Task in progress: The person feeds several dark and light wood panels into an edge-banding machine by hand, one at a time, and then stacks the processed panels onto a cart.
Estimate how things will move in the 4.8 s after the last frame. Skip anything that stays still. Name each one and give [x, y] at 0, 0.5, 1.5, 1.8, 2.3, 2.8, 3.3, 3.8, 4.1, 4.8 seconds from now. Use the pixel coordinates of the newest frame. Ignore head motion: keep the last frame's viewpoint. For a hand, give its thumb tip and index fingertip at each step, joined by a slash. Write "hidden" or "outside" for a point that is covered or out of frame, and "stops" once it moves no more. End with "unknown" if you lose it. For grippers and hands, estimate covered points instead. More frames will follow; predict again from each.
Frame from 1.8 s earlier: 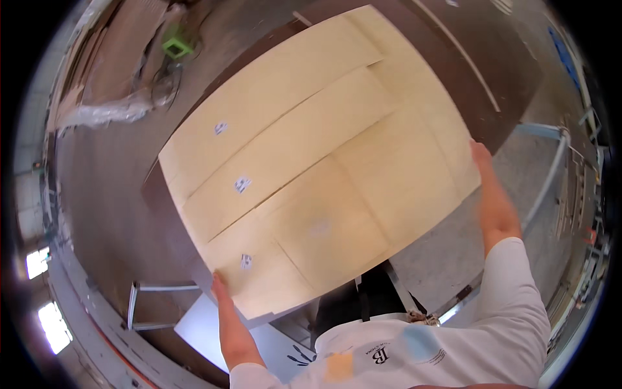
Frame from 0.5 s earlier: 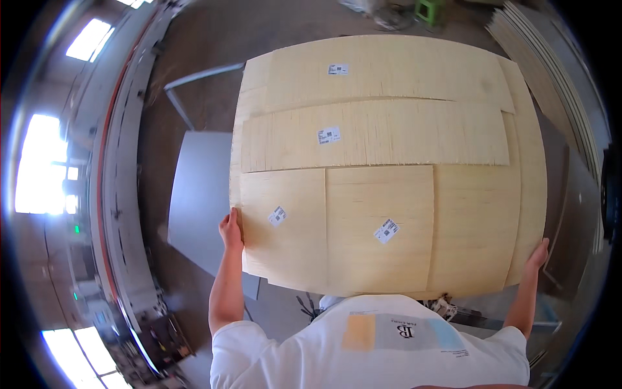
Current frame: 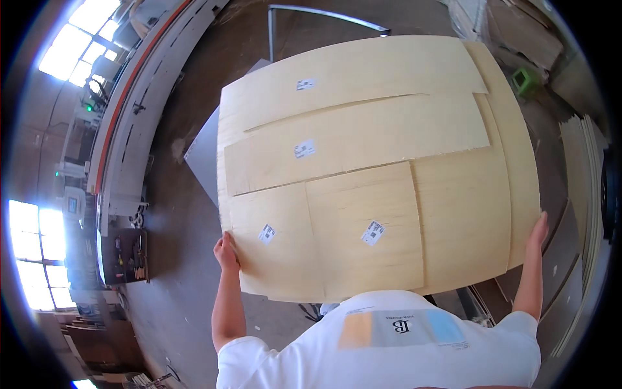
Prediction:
stack of light wood panels: [367, 160] [276, 157] [277, 166] [283, 169] [295, 148] [301, 121] stops
metal cart loaded with brown panels: [554, 267] [554, 267] [554, 267] [554, 267] [554, 267] [554, 267] [554, 267] [568, 334] hidden hidden
left hand: [227, 230]/[234, 236] [203, 291]/[211, 290] [285, 292]/[285, 299] [283, 289]/[287, 302] [296, 272]/[301, 287] [320, 240]/[321, 243] [319, 287]/[321, 287] [311, 321]/[316, 313] [346, 336]/[348, 327] unknown
right hand: [545, 212]/[538, 213] [472, 103]/[475, 118] [408, 295]/[414, 292] [429, 311]/[434, 312] [428, 318]/[430, 320] [447, 339]/[453, 337] [536, 369]/[538, 368] [538, 372]/[531, 375] [532, 383]/[524, 385] unknown

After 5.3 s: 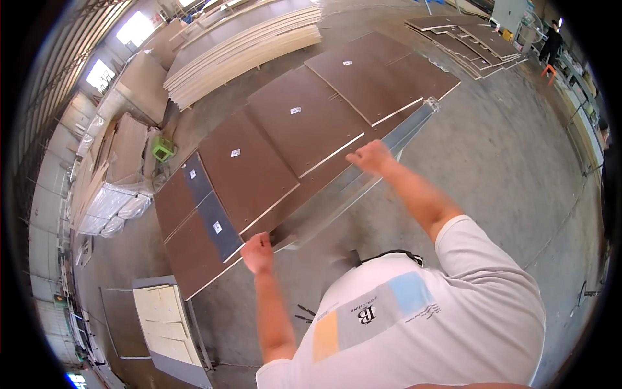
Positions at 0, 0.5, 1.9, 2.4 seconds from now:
metal cart loaded with brown panels: [282, 146] [299, 145] [330, 253] outside
left hand: [268, 233]/[267, 237] [246, 263]/[246, 268] [272, 383]/[271, 382] outside
right hand: [351, 161]/[362, 164] [367, 186]/[378, 190] outside/[389, 382] outside

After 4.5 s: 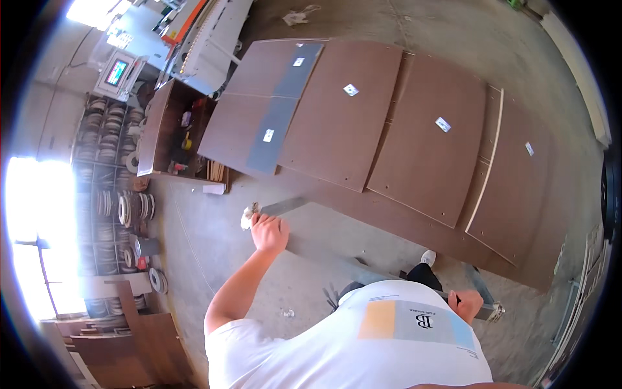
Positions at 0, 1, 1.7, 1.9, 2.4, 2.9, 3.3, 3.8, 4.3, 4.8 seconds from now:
metal cart loaded with brown panels: [387, 131] [409, 76] [396, 53] [396, 51] [392, 23] [385, 7] [393, 9] [376, 27] stops
dark grey labelled panel: [297, 70] [297, 70] [297, 70] [297, 70] [297, 70] [297, 70] [297, 70] [297, 70] [297, 70] outside
dark grey labelled panel: [271, 134] [271, 134] [271, 134] [271, 134] [271, 134] [271, 134] [271, 134] [271, 134] [359, 77] [362, 90]
left hand: [282, 220]/[281, 227] [215, 208]/[209, 222] [239, 106]/[238, 119] [252, 92]/[251, 107] [212, 143]/[211, 117] [191, 239]/[196, 239] [157, 178]/[164, 180] [139, 100]/[141, 103] outside outside
right hand: [452, 294]/[457, 299] [571, 281]/[569, 302] [554, 202]/[555, 223] [556, 184]/[557, 205] [384, 41]/[421, 78] outside/[301, 18] outside [232, 14]/[261, 7] outside outside

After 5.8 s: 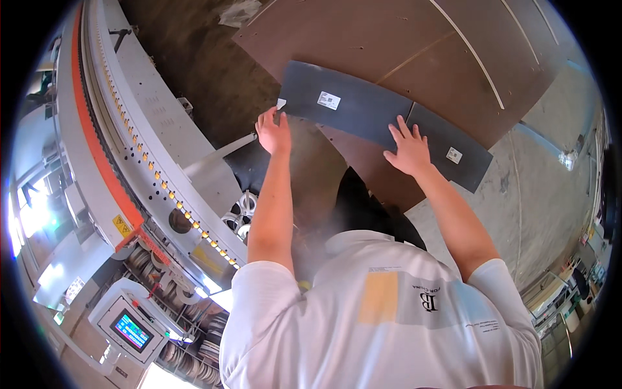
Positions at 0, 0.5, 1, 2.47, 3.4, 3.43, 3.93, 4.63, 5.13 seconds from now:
dark grey labelled panel: [345, 104] [348, 103] [343, 101] [329, 104] [311, 370] [313, 377] outside outside outside
dark grey labelled panel: [450, 151] [453, 148] [451, 145] [442, 149] [463, 292] [459, 329] outside hidden hidden
small white paper scrap: [281, 103] [281, 100] [236, 126] hidden hidden hidden hidden hidden hidden
left hand: [285, 115]/[278, 109] [279, 105]/[275, 105] [240, 128]/[236, 125] [274, 110]/[283, 110] [309, 369]/[307, 360] [313, 374]/[310, 366] outside outside outside
right hand: [391, 154]/[397, 127] [387, 161]/[392, 127] [384, 158]/[389, 125] [486, 179]/[477, 175] [543, 248]/[524, 223] [547, 271]/[529, 247] unknown

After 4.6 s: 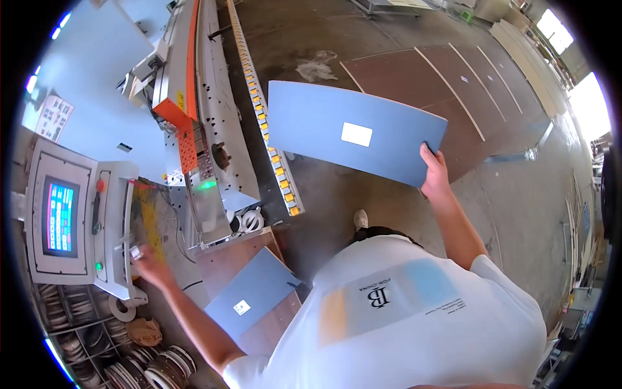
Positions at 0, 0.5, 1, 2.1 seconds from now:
dark grey labelled panel: [355, 131] [353, 116] [319, 132] [319, 141]
metal air blow gun with hose: [131, 249] [290, 242] [320, 248] [115, 286]
left hand: [148, 249]/[149, 249] [290, 252]/[276, 251] [313, 262]/[306, 262] [117, 277]/[119, 287]
right hand: [421, 144]/[414, 141] [413, 126]/[403, 123] [396, 128]/[379, 127] [399, 131]/[384, 126]

